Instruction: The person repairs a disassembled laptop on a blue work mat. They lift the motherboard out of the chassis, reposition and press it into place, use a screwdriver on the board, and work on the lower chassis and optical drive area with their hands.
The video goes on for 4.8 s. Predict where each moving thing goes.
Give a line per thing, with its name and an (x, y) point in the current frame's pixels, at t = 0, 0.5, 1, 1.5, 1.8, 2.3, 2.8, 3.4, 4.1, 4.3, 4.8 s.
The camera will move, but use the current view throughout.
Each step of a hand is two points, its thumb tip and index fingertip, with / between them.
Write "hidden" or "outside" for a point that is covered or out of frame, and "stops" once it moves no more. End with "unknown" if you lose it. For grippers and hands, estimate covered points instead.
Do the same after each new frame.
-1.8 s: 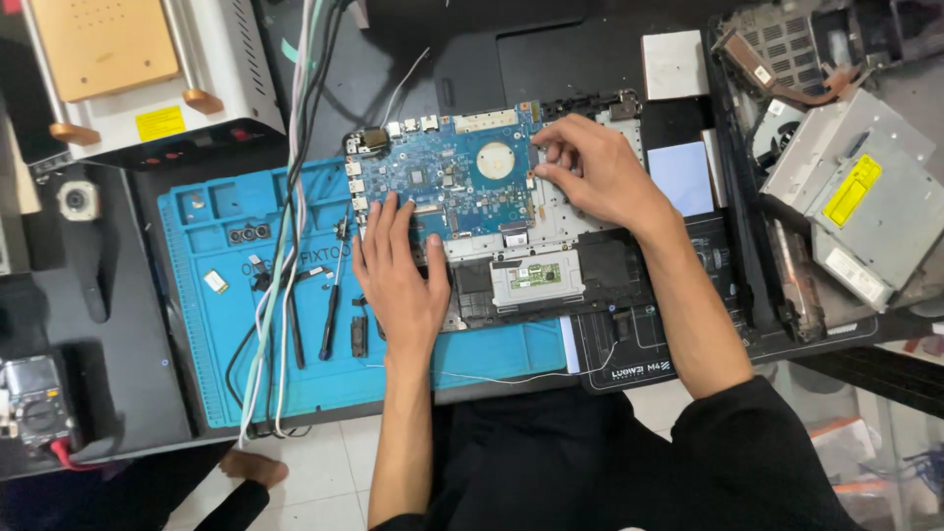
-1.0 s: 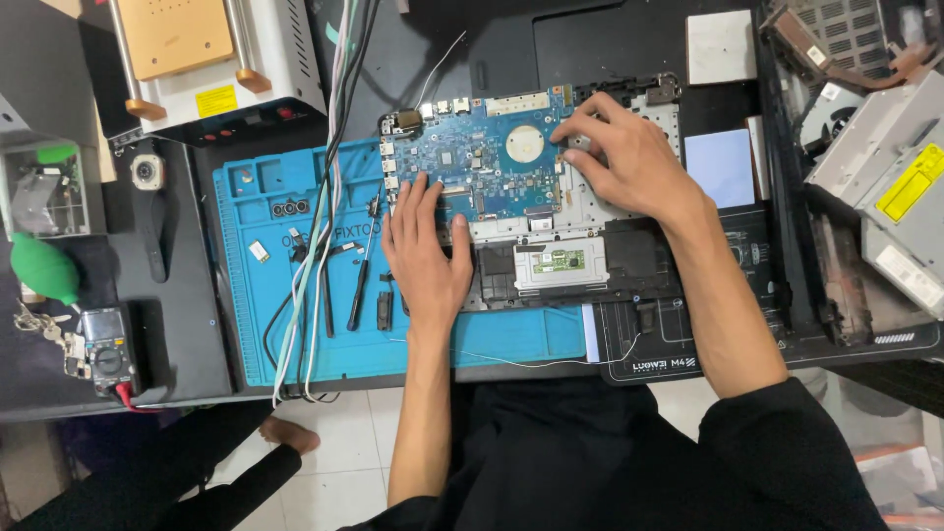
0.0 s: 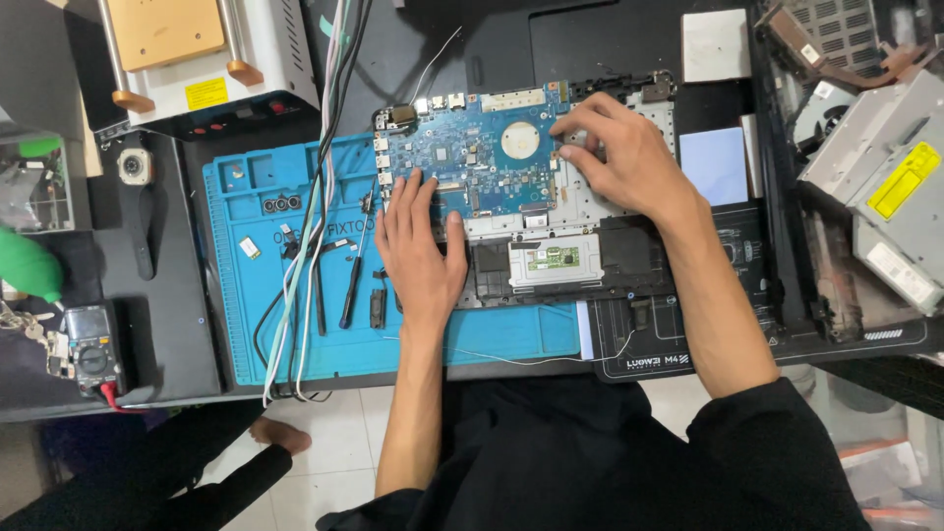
left hand: (454, 217)/(432, 182) (455, 218)/(433, 183) (453, 217)/(431, 183) (451, 219)/(430, 178) (456, 225)/(456, 178) (467, 207)/(462, 169) (493, 191)/(473, 137) (493, 193)/(472, 138) (491, 196)/(471, 142) stops
right hand: (565, 154)/(557, 135) (566, 157)/(566, 125) (562, 156)/(563, 130) (561, 153)/(563, 129) (559, 158)/(560, 131) (556, 159)/(567, 126) (557, 160)/(557, 100) (549, 167)/(563, 70) (550, 179)/(577, 51) (549, 179)/(569, 52) (573, 123)/(570, 50)

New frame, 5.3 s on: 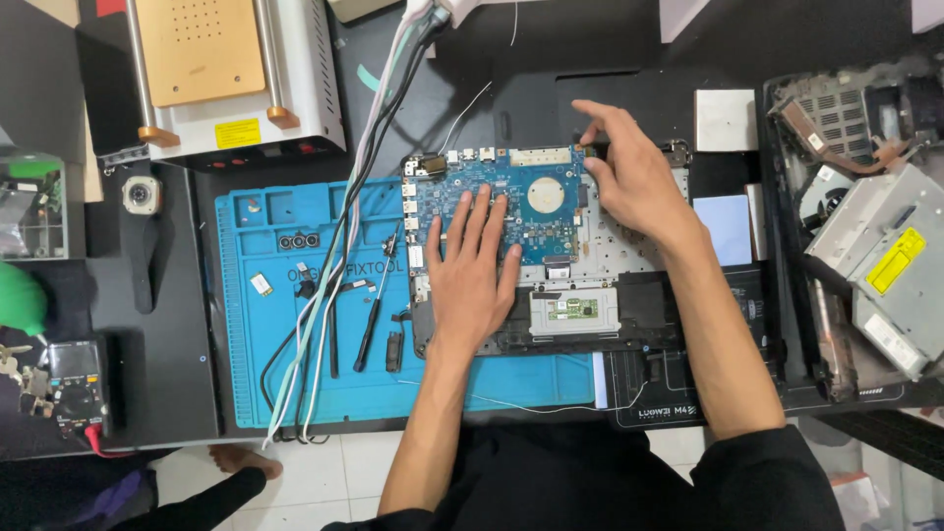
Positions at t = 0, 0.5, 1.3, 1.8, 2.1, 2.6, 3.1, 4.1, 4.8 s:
black laptop speaker, narrow: (394, 351) (394, 351) (394, 351) (394, 351) (394, 351) (394, 351) (392, 347) (389, 338) (379, 330)
left hand: (515, 250)/(499, 198) (515, 249)/(499, 198) (512, 255)/(497, 207) (514, 261)/(504, 212) (523, 259)/(518, 213) (523, 322)/(515, 267) (483, 327)/(477, 288) (407, 314)/(398, 314) (400, 308)/(390, 308)
right hand: (590, 165)/(579, 105) (590, 162)/(610, 102) (584, 171)/(613, 113) (590, 191)/(599, 137) (604, 281)/(608, 243) (610, 310)/(623, 262) (633, 316)/(645, 274) (677, 315)/(707, 272) (651, 358)/(685, 337)

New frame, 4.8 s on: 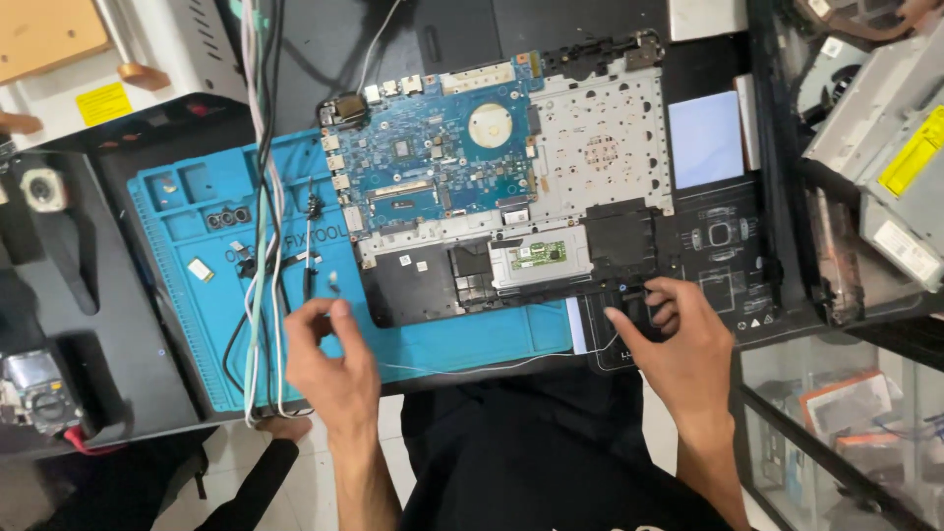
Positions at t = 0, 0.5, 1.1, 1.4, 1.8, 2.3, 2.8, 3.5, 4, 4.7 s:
black laptop speaker, narrow: (325, 323) (359, 308) (351, 303) (349, 299) (357, 301) (354, 301) stops
black laptop speaker, blue grommet: (634, 310) (668, 289) (659, 250) (648, 245) (638, 252) (640, 252) (642, 253) stops
thin white speaker wire: (487, 369) (499, 355) (512, 324) (508, 319) (518, 335) (519, 350) (518, 354) (512, 348) stops
left hand: (335, 303)/(324, 304) (362, 277)/(350, 278) (347, 269)/(337, 271) (344, 264)/(330, 256) (347, 263)/(341, 271) (348, 259)/(342, 271) (351, 257)/(343, 257) (352, 252)/(346, 252) stops
right hand: (618, 309)/(652, 284) (640, 282)/(665, 270) (649, 255)/(668, 244) (637, 252)/(656, 232) (621, 250)/(637, 232) (624, 253)/(638, 235) stops

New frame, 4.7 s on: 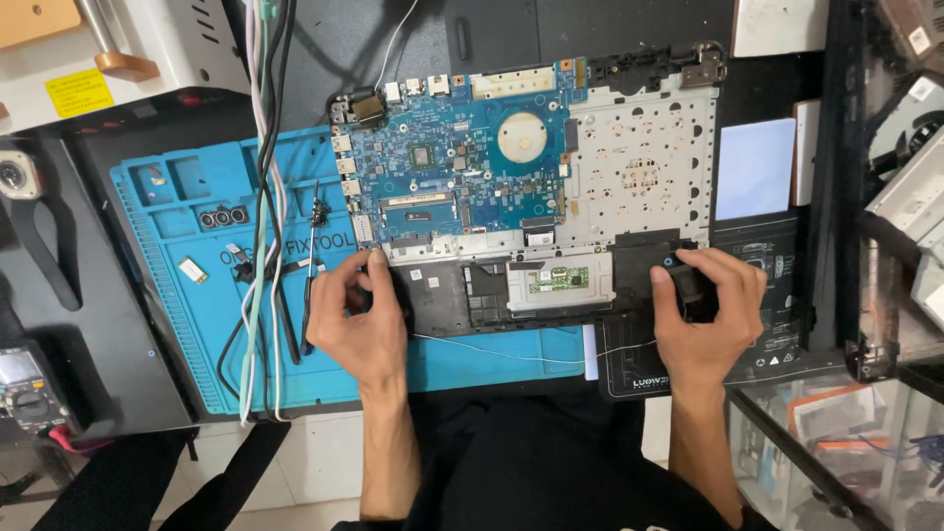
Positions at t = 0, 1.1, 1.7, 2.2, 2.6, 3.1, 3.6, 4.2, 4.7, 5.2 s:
black laptop speaker, narrow: (361, 295) (375, 309) (376, 309) (373, 311) (376, 307) (394, 295) stops
black laptop speaker, blue grommet: (686, 282) (687, 278) (688, 278) (685, 277) (686, 281) (720, 295) (736, 294) (723, 290) (721, 284) (718, 283)
thin white speaker wire: (524, 357) (535, 340) (531, 352) (527, 352) (528, 350) (545, 338) stops
left hand: (375, 256)/(369, 254) (391, 314)/(360, 308) (395, 315)/(368, 308) (370, 322)/(359, 304) (383, 316)/(362, 295) (393, 307)/(375, 291) (390, 305)/(370, 290) stops
right hand: (658, 268)/(683, 260) (660, 267)/(684, 257) (662, 269)/(685, 259) (662, 269)/(683, 257) (661, 271)/(685, 259) (694, 280)/(732, 268) (735, 287)/(752, 259) (735, 283)/(749, 260) (733, 276)/(747, 257) (729, 275)/(745, 260)

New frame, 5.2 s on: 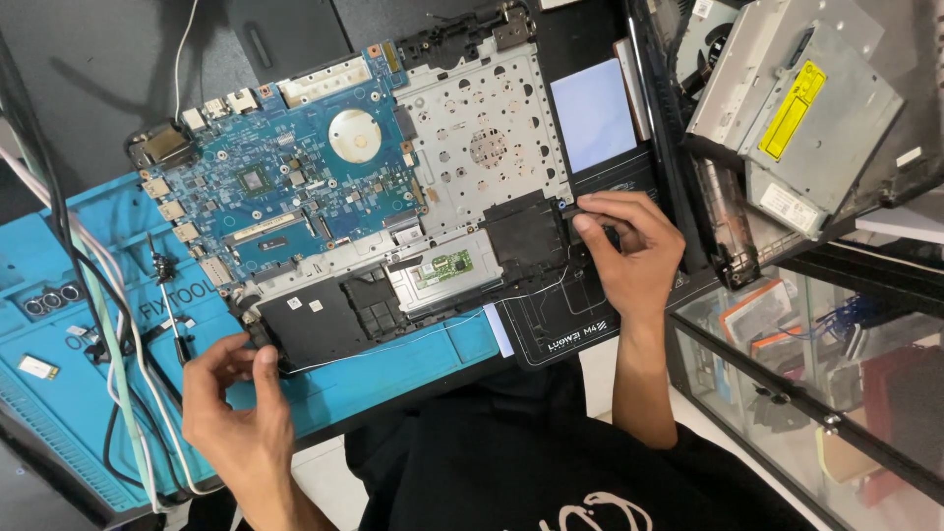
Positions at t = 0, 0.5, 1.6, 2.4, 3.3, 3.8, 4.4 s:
thin white speaker wire: (434, 324) (434, 323) (435, 325) (391, 339) (420, 322) stops
left hand: (268, 348)/(237, 340) (269, 348)/(241, 342) (272, 348)/(245, 339) (485, 343)/(481, 325) (536, 290)/(530, 281) (536, 300)/(543, 281) (543, 307)/(550, 282)
right hand: (581, 218)/(588, 200) (576, 215)/(580, 202) (576, 242)/(579, 201) (570, 239)/(579, 212) (566, 252)/(576, 212) (572, 252)/(577, 212) (579, 257)/(578, 215)

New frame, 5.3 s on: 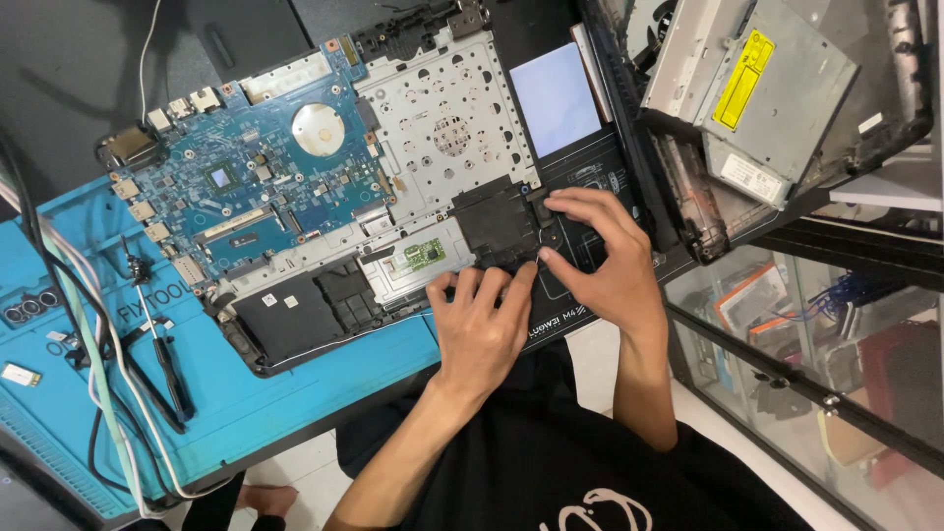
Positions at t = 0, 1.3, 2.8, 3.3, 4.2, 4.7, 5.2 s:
left hand: (523, 292)/(530, 263) (530, 297)/(541, 258) (521, 296)/(521, 276) (517, 285)/(515, 275) (512, 273)/(505, 268) (513, 282)/(510, 274) (516, 293)/(525, 262)

